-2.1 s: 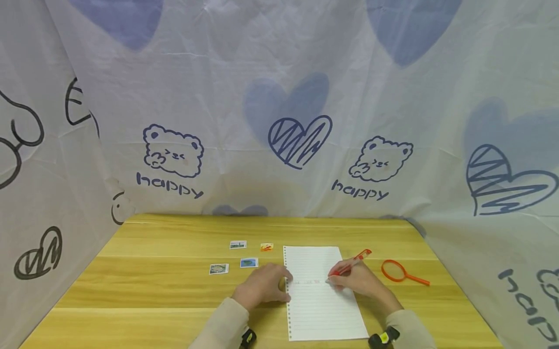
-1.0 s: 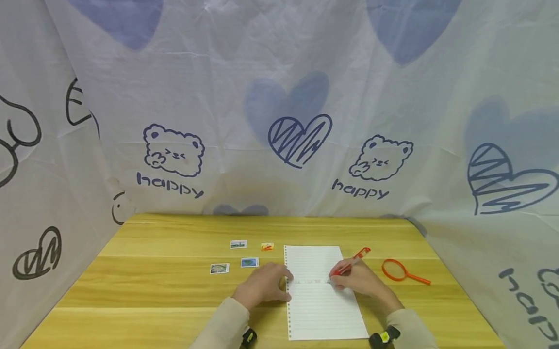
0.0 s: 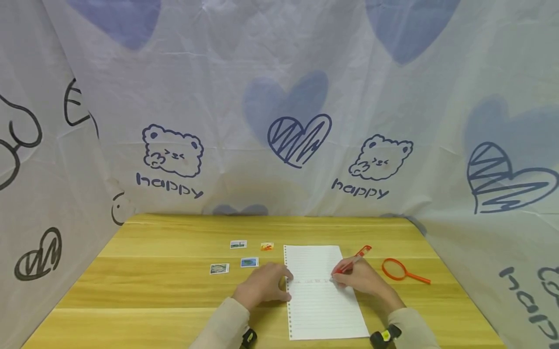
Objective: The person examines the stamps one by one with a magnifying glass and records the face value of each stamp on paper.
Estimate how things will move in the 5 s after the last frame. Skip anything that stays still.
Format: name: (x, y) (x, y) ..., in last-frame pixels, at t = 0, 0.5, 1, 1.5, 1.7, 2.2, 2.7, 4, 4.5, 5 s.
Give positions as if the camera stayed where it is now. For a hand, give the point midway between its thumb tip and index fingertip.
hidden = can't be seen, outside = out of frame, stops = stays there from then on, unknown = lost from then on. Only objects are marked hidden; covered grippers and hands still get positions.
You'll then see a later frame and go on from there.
red pen: (351, 262) (351, 262) (352, 262) (364, 256) (367, 255) (371, 263) (370, 274) (371, 291) stops
right hand: (328, 271) (328, 272) (328, 270) (340, 263) (343, 262) (348, 261) (357, 260) (359, 269) (357, 270) (354, 270)

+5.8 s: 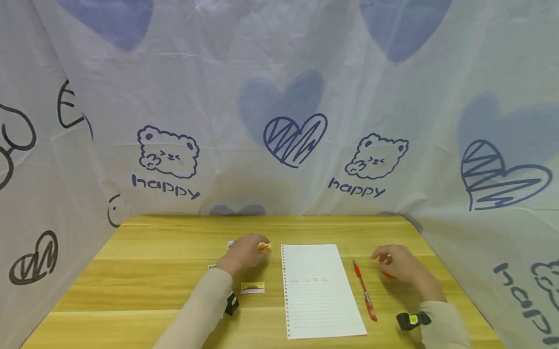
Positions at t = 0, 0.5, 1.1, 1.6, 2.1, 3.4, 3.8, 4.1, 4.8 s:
orange magnifying glass: (390, 274) (390, 274) (403, 271) (402, 270) (405, 270) (369, 254) (348, 244) (334, 239) (309, 237)
right hand: (369, 259) (377, 259) (387, 260) (392, 261) (399, 266) (367, 254) (346, 243) (334, 237) (311, 236)

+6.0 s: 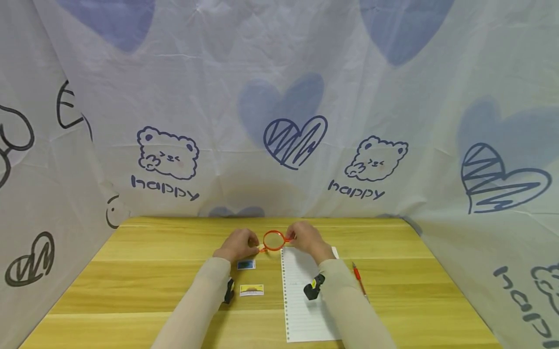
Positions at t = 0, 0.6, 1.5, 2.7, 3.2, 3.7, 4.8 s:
orange magnifying glass: (286, 239) (282, 243) (282, 244) (306, 239) (335, 244) (365, 251) (398, 266)
right hand: (287, 237) (284, 240) (285, 242) (308, 238) (336, 243) (364, 251) (395, 264)

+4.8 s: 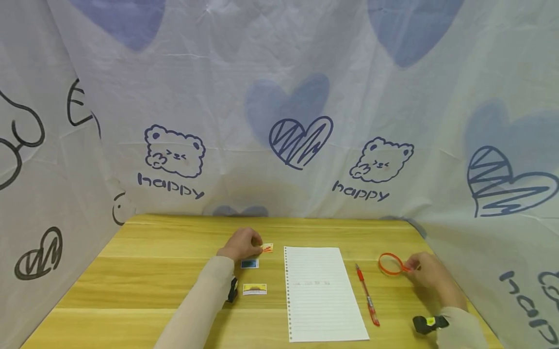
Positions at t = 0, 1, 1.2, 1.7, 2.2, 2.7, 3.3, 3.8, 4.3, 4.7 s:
left hand: (262, 244) (262, 244) (262, 244) (262, 243) (273, 246) (288, 273) (287, 281) stops
right hand: (399, 266) (402, 271) (402, 271) (388, 261) (365, 266) (357, 273) stops

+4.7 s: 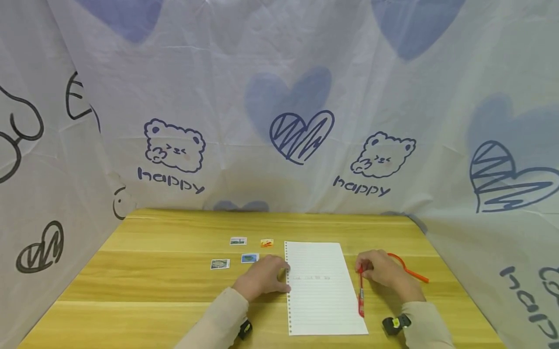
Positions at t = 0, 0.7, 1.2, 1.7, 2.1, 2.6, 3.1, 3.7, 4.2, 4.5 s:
red pen: (361, 288) (357, 264) (358, 248) (355, 246) (359, 252) (362, 253) (361, 254) (359, 257) stops
right hand: (355, 268) (349, 257) (344, 255) (341, 256) (339, 261) (338, 263) (336, 264) (333, 266) stops

